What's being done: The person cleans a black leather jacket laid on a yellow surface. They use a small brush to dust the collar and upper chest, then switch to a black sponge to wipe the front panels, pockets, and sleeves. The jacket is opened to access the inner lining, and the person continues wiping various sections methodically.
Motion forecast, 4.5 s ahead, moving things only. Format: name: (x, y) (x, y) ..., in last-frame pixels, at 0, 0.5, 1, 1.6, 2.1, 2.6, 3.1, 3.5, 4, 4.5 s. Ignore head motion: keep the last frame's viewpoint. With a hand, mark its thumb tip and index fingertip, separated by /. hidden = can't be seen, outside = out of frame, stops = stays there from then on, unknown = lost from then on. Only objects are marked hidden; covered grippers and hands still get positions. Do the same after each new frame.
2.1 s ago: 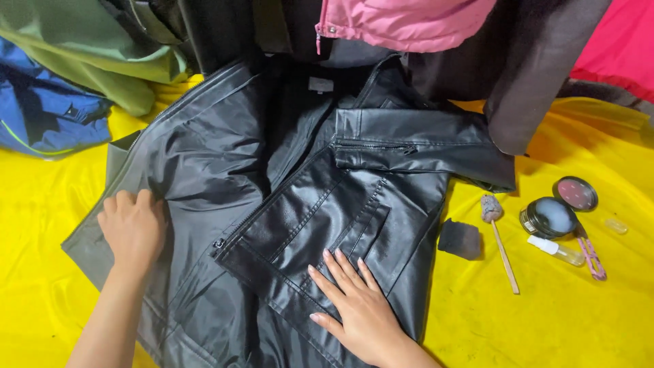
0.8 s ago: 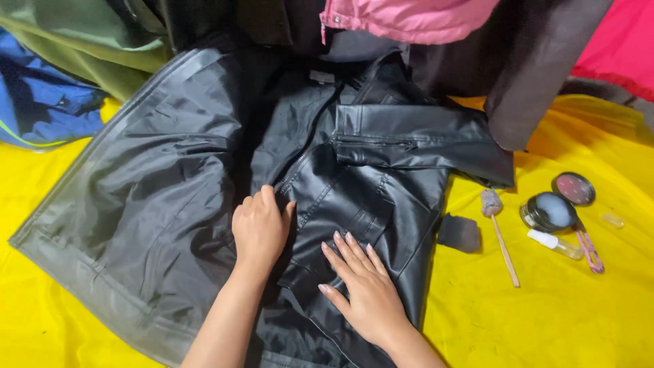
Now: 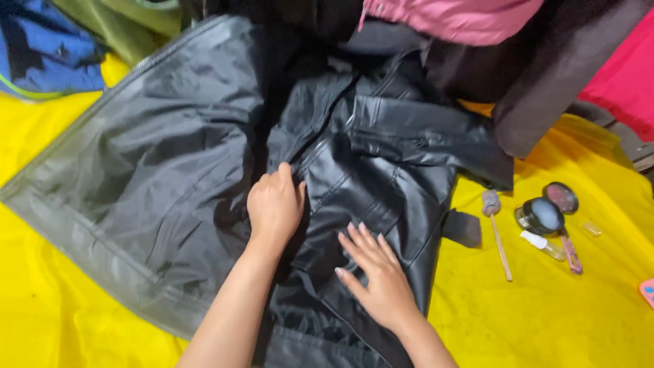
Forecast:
black leather jacket: (286, 182) (287, 186) (287, 186) (279, 196) (281, 195) (274, 192) (287, 191) (292, 192) stops
black sponge: (463, 229) (463, 229) (463, 229) (463, 229) (438, 220) (296, 229) (346, 220) (362, 244) (378, 230) (370, 253)
left hand: (301, 187)/(287, 188) (301, 184)/(287, 186) (302, 184)/(289, 185) (280, 226)/(279, 216) (269, 224)/(282, 216) (269, 218)/(278, 192) (244, 209)/(285, 201) (242, 213)/(272, 207) (239, 215)/(272, 212) (234, 215)/(273, 212)
right hand: (339, 272)/(338, 237) (337, 273)/(338, 239) (339, 273)/(338, 240) (449, 251)/(457, 222) (429, 222)/(447, 205) (286, 232)/(292, 197) (331, 224)/(341, 192) (347, 260)/(362, 218) (366, 242)/(372, 216) (369, 259)/(365, 239)

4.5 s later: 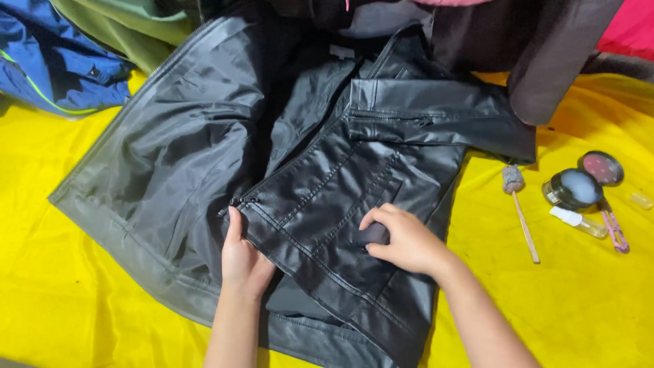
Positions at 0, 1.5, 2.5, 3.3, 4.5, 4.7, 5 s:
black leather jacket: (288, 174) (288, 176) (282, 175) (286, 179) (285, 174) (287, 170) (284, 160)
black sponge: (373, 234) (311, 200) (259, 181) (367, 223) (597, 184) (635, 188) (597, 197)
left hand: (234, 203)/(271, 198) (239, 202)/(276, 196) (211, 210)/(269, 190) (250, 220)/(249, 213) (304, 184)/(292, 165) (316, 188)/(288, 176) (306, 164)/(290, 158)
right hand: (372, 241)/(368, 221) (299, 210)/(303, 193) (252, 198)/(252, 171) (366, 245)/(363, 205) (589, 198)/(611, 167) (638, 173)/(644, 170) (595, 191)/(595, 180)

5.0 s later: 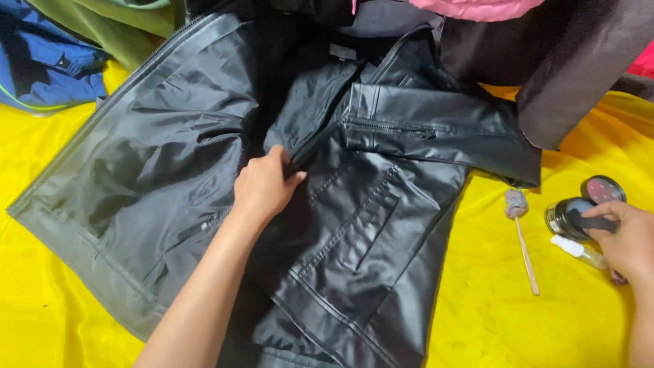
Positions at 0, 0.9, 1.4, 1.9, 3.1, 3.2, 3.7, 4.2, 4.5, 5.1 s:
black leather jacket: (278, 172) (269, 169) (277, 170) (288, 158) (289, 170) (288, 168) (285, 165) (288, 171) stops
black sponge: (593, 221) (363, 218) (371, 216) (384, 193) (371, 245) (360, 230) (288, 201) (354, 219) (346, 217) (358, 175)
left hand: (302, 177)/(284, 169) (240, 147)/(231, 145) (285, 176)/(263, 160) (285, 166)/(268, 161) (280, 218)/(290, 213) (277, 202)/(288, 206) (253, 194)/(277, 195) (251, 190)/(280, 190) (249, 189)/(282, 187) (243, 191)/(283, 187)
right hand: (592, 215)/(593, 204) (356, 234)/(364, 212) (361, 227)/(370, 208) (372, 200)/(388, 185) (353, 249)/(359, 230) (341, 239)/(349, 213) (279, 213)/(278, 192) (351, 239)/(347, 205) (343, 237)/(348, 203) (355, 185)/(357, 169)

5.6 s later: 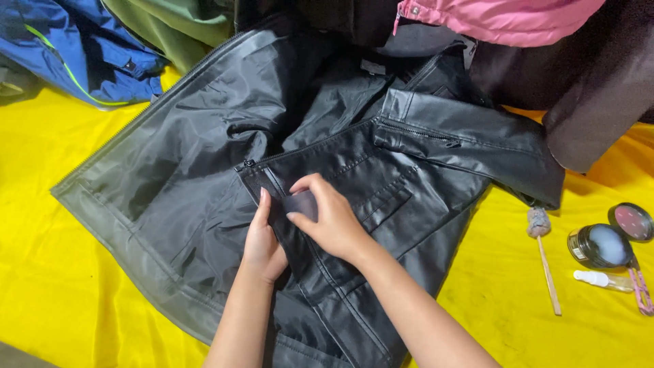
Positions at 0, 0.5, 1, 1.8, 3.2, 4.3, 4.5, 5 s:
black sponge: (300, 205) (363, 166) (346, 216) (422, 208) (434, 171) (624, 246) (616, 241) (444, 220)
left hand: (266, 187)/(301, 189) (273, 187)/(304, 190) (267, 187)/(303, 189) (383, 235)/(378, 198) (401, 281)/(406, 241) (377, 237)/(367, 199) (375, 239)/(365, 200) (318, 207)/(318, 183)
right hand: (296, 214)/(294, 190) (357, 174)/(358, 163) (345, 224)/(339, 214) (417, 216)/(411, 202) (425, 172)/(430, 152) (602, 248)/(605, 238) (599, 248)/(598, 238) (435, 238)/(435, 203)

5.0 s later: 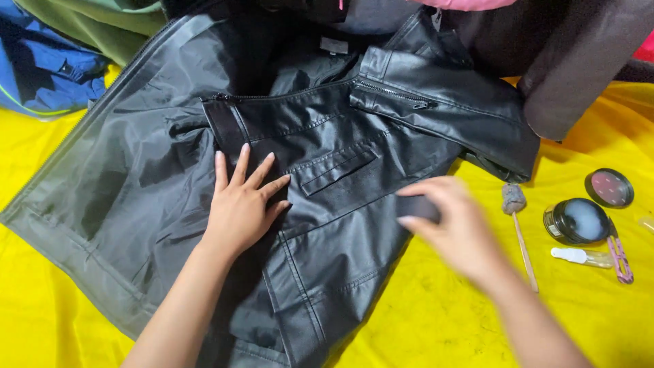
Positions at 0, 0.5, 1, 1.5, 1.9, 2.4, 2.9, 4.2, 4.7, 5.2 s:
black sponge: (417, 209) (351, 175) (340, 201) (334, 212) (348, 191) (397, 166) (364, 184) (284, 286) (295, 316) (319, 304)
left hand: (288, 204)/(287, 178) (266, 188)/(261, 163) (259, 181)/(239, 178) (256, 182)/(239, 178) (299, 205)/(292, 187) (313, 231)/(302, 184) (277, 199)/(290, 179) (240, 176)/(243, 156) (293, 195)/(285, 161) (366, 184)/(357, 150)
right hand: (409, 227)/(407, 191) (346, 194)/(342, 179) (343, 207)/(333, 193) (340, 218)/(330, 205) (345, 199)/(341, 182) (389, 176)/(392, 161) (361, 192)/(357, 173) (273, 295)/(279, 279) (288, 326)/(295, 304) (313, 299)/(324, 284)

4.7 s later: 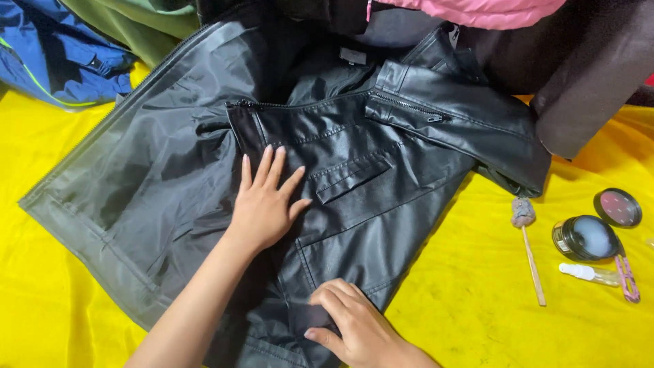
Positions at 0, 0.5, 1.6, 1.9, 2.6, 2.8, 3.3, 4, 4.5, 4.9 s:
black leather jacket: (288, 178) (295, 179) (292, 179) (296, 176) (301, 168) (299, 174) (294, 184) stops
black sponge: (311, 319) (339, 308) (330, 344) (333, 343) (321, 250) (324, 251) (337, 288) (332, 269) (308, 210) (298, 215)
left hand: (310, 200)/(304, 167) (382, 194)/(374, 160) (321, 158)/(321, 132) (339, 149)/(323, 127) (341, 127)/(335, 104) (308, 191)/(295, 157) (304, 243)/(301, 161) (308, 243)/(279, 175) (307, 267)/(280, 182) (307, 275)/(280, 183)
right hand: (306, 329)/(310, 307) (335, 302)/(343, 288) (320, 352)/(338, 331) (325, 347)/(334, 330) (318, 244)/(324, 209) (320, 246)/(325, 209) (321, 299)/(314, 260) (325, 285)/(328, 259) (301, 217)/(299, 204) (294, 228)/(290, 217)

